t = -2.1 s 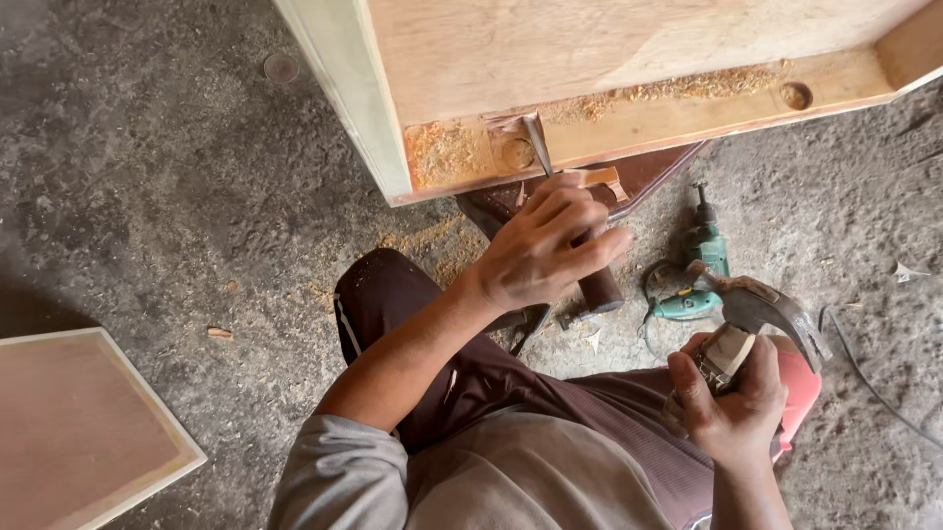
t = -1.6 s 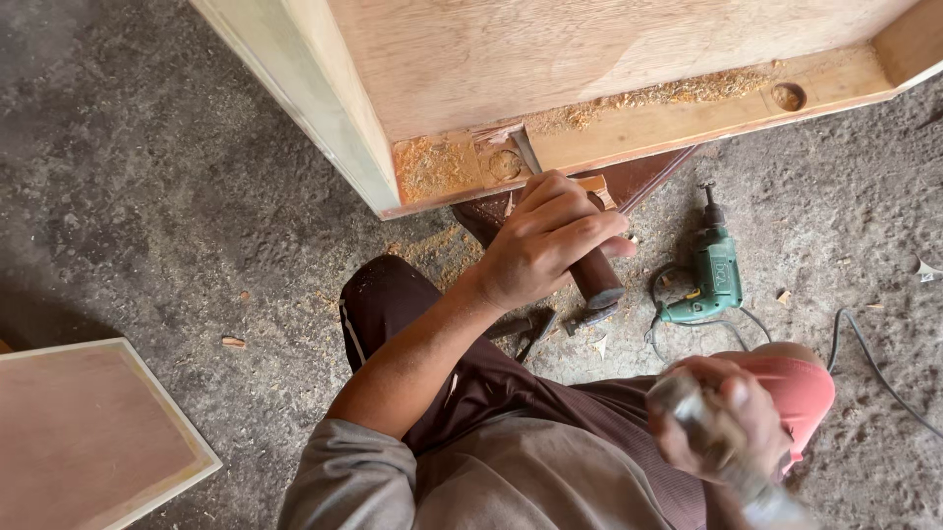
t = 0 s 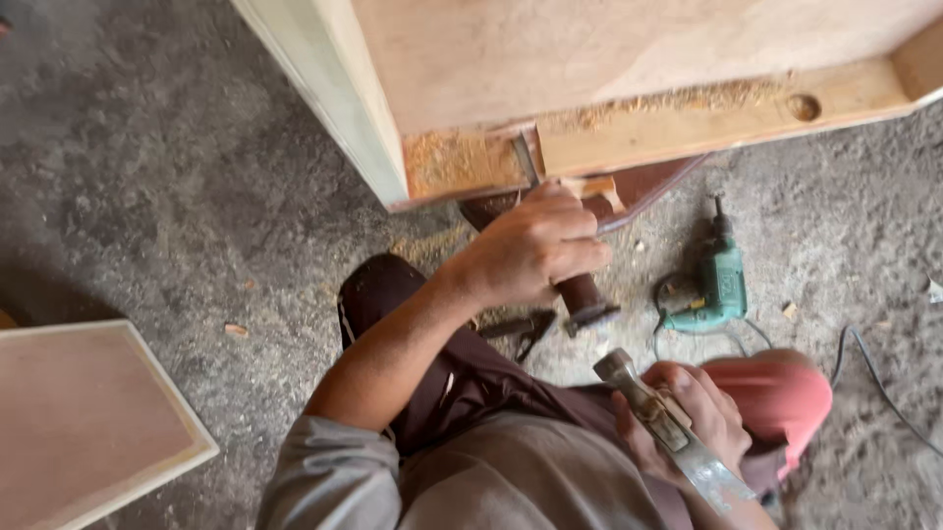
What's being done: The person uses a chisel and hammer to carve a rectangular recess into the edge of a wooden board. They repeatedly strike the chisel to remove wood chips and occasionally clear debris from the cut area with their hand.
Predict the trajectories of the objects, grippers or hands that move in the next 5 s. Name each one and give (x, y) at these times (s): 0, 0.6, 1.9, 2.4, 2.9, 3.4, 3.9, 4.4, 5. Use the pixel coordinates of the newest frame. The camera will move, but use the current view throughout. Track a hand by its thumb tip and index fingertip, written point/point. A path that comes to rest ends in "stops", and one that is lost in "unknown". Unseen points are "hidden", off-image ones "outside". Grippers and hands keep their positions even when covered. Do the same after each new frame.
chisel with dark wooden handle: (556, 230) (542, 241) (520, 232) (533, 229) (521, 226) (476, 181) (491, 133) (498, 120) (563, 260)
claw hammer: (666, 427) (681, 387) (651, 369) (673, 398) (619, 380) (666, 369) (720, 313) (711, 296) (731, 294)
left hand: (607, 264)/(601, 269) (587, 272)/(592, 283) (573, 274)/(572, 278) (583, 262)/(575, 266) (572, 249)/(570, 266) (528, 143)/(528, 105) (500, 160)/(486, 145) (500, 132)/(487, 129) (627, 269)/(635, 237)
right hand: (628, 380)/(650, 364) (641, 389)/(680, 347) (618, 391)/(648, 339) (624, 402)/(675, 350) (587, 367)/(630, 334) (628, 383)/(650, 367) (675, 325)/(703, 283) (675, 305)/(702, 277) (696, 309)/(712, 290)

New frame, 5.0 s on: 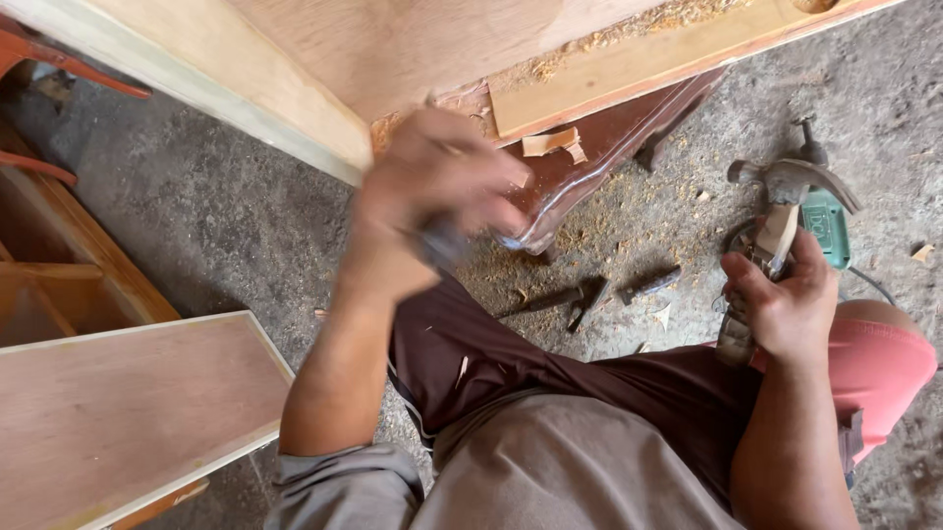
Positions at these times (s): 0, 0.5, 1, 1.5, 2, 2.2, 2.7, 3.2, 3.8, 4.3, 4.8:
chisel with dark wooden handle: (442, 221) (479, 195) (464, 190) (409, 205) (478, 222) (477, 219) (473, 218) (472, 212) (448, 203) (496, 206) (508, 191)
claw hammer: (775, 236) (725, 246) (637, 302) (646, 311) (651, 306) (652, 308) (642, 319) (644, 328) (560, 356) (669, 329) (579, 353)
left hand: (520, 222)/(517, 188) (541, 221)/(535, 217) (496, 187)/(492, 164) (448, 216)/(426, 201) (522, 219)/(478, 211) (527, 225)/(486, 227) (529, 228)/(489, 216) (518, 190)/(484, 196) (501, 189)/(472, 183) (522, 206)/(528, 196) (528, 195)/(530, 194)
right hand: (730, 258)/(753, 234) (684, 267)/(707, 253) (612, 304)/(643, 255) (617, 340)/(640, 277) (623, 336)/(643, 283) (621, 335)/(641, 291) (610, 334)/(625, 293) (608, 331)/(632, 283) (570, 365)/(572, 302) (627, 356)/(645, 318) (580, 348)/(586, 297)

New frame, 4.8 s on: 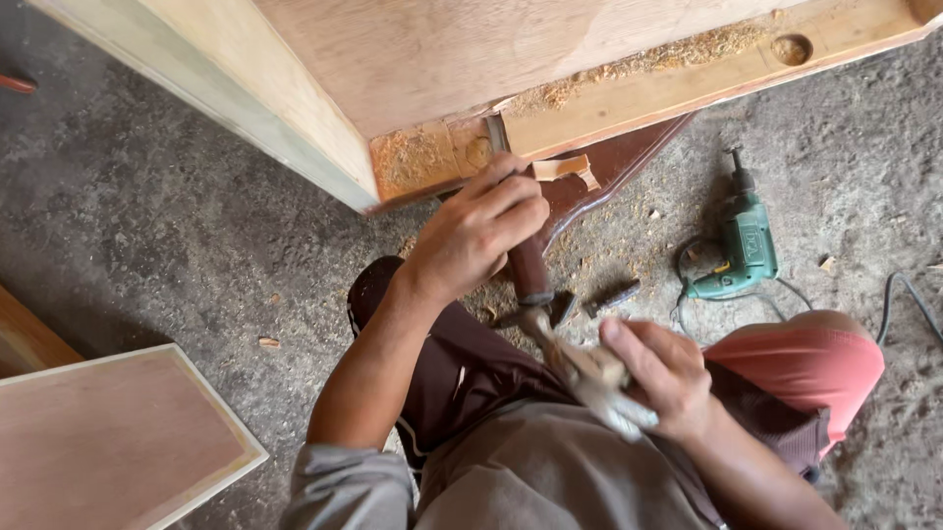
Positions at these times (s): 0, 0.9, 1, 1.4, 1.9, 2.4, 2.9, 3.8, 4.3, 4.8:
chisel with dark wooden handle: (516, 213) (498, 232) (503, 219) (507, 219) (506, 219) (493, 235) (502, 230) (432, 214) (483, 228) (479, 217)
claw hammer: (598, 374) (648, 361) (648, 359) (599, 363) (591, 374) (622, 391) (627, 419) (616, 379) (614, 379) (582, 356)
left hand: (534, 218)/(539, 217) (522, 233)/(525, 233) (528, 220)/(529, 220) (528, 213)/(525, 220) (533, 217)/(528, 223) (530, 230)/(520, 243) (515, 240)/(520, 237) (487, 212)/(473, 215) (506, 218)/(503, 227) (500, 210)/(501, 219)
right hand: (592, 368)/(608, 319) (612, 373)/(640, 322) (616, 361)/(640, 328) (583, 363)/(609, 308) (581, 366)/(597, 321) (601, 365)/(612, 339) (596, 386)/(628, 344) (599, 361)/(612, 320) (598, 363)/(620, 323) (571, 358)/(592, 301)

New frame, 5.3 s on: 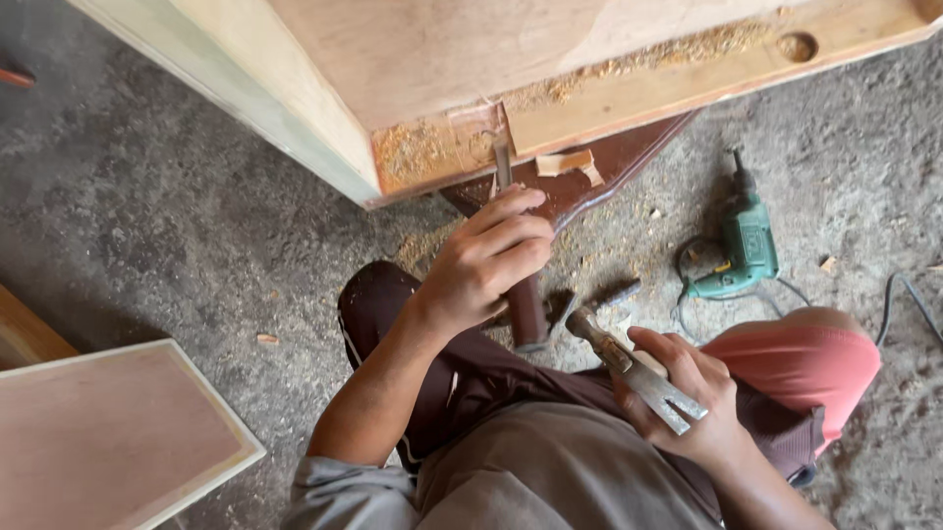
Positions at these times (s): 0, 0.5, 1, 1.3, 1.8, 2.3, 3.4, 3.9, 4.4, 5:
chisel with dark wooden handle: (517, 250) (530, 234) (525, 228) (515, 209) (520, 231) (516, 224) (498, 233) (509, 226) (505, 221) (507, 211)
claw hammer: (637, 371) (653, 421) (618, 404) (626, 386) (646, 382) (605, 403) (621, 359) (617, 393) (607, 391) (596, 374)
left hand: (550, 249)/(541, 253) (552, 229)/(554, 238) (555, 223)/(547, 236) (545, 206)/(538, 218) (551, 229)/(543, 243) (541, 221)/(536, 229) (525, 238)/(520, 242) (534, 232)/(532, 226) (536, 220)/(532, 221) (539, 206)/(531, 217)
right hand: (619, 379)/(628, 354) (614, 394)/(642, 348) (594, 365)/(624, 338) (607, 360)/(630, 324) (623, 375)/(646, 330) (583, 364)/(599, 356) (608, 368)/(623, 320) (582, 354)/(615, 319) (591, 355)/(610, 324) (584, 344)/(604, 310)

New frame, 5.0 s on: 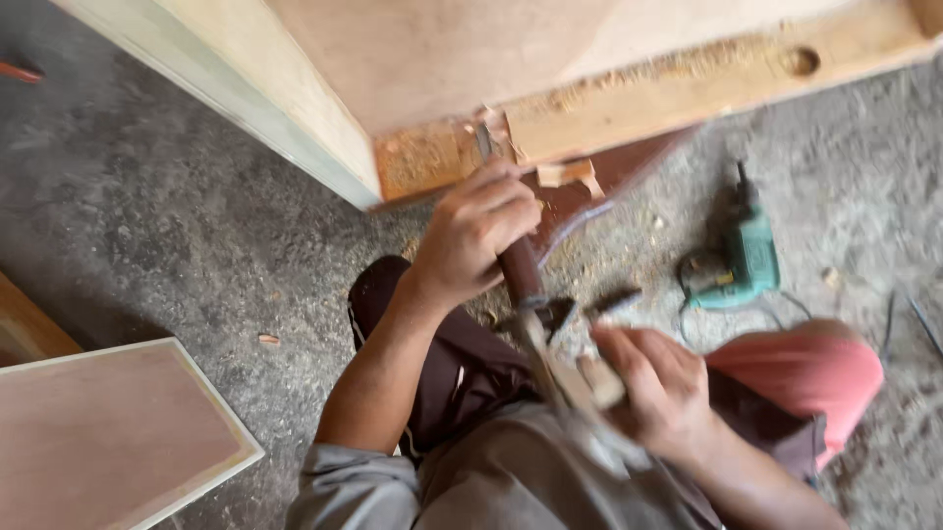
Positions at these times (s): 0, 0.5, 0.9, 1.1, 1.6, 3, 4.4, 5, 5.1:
chisel with dark wooden handle: (507, 221) (471, 252) (493, 231) (503, 236) (490, 229) (502, 252) (481, 234) stops
claw hammer: (592, 386) (626, 364) (628, 376) (626, 403) (573, 377) (635, 421) (583, 444) (581, 443) (565, 375)
left hand: (538, 216)/(531, 227) (498, 262)/(493, 271) (530, 243)/(524, 244) (529, 239)/(527, 239) (531, 233)/(524, 239) (532, 265)/(520, 265) (524, 249)/(506, 253) stops
right hand: (581, 355)/(601, 323) (601, 367)/(617, 339) (600, 371)/(612, 349) (590, 379)/(621, 340) (564, 370)/(580, 323) (598, 386)/(630, 355) (570, 389)/(577, 375) (564, 390)/(578, 373) (584, 381)/(575, 326)

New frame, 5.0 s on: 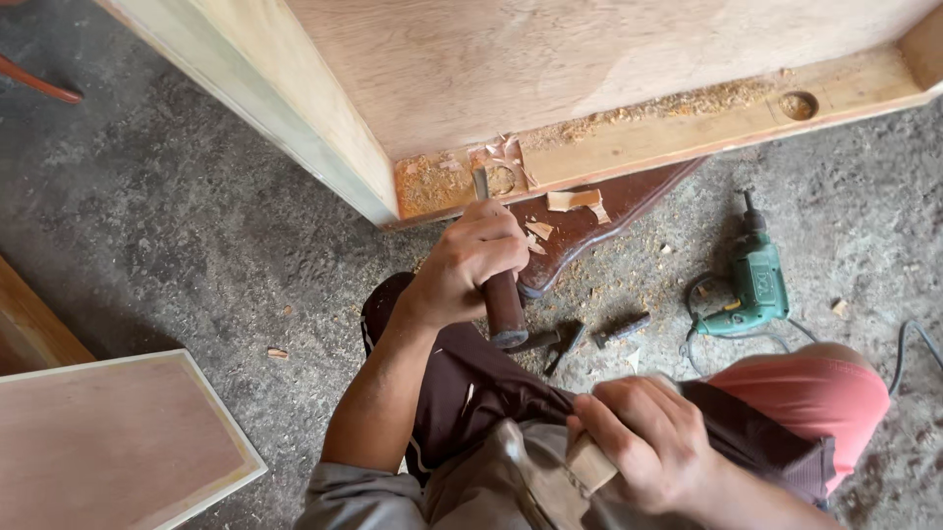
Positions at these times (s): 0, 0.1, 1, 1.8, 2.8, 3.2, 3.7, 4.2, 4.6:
chisel with dark wooden handle: (495, 262) (494, 257) (497, 248) (502, 255) (499, 239) (423, 165) (374, 173) (425, 203) (593, 305)
claw hammer: (586, 465) (571, 397) (587, 434) (614, 411) (573, 389) (605, 394) (665, 367) (676, 354) (693, 302)
left hand: (528, 271)/(515, 275) (532, 269)/(516, 275) (536, 257)/(519, 265) (530, 270)/(522, 269) (531, 269)/(514, 261) (475, 149)/(459, 152) (416, 173)/(391, 151) (381, 173)/(439, 178) (572, 267)/(602, 282)
right hand: (571, 412)/(584, 395) (590, 404)/(582, 349) (582, 426)/(582, 369) (611, 431)/(617, 380) (588, 401)/(580, 332) (600, 403)/(607, 352) (640, 388)/(657, 336) (642, 383)/(656, 359) (619, 353)/(684, 283)

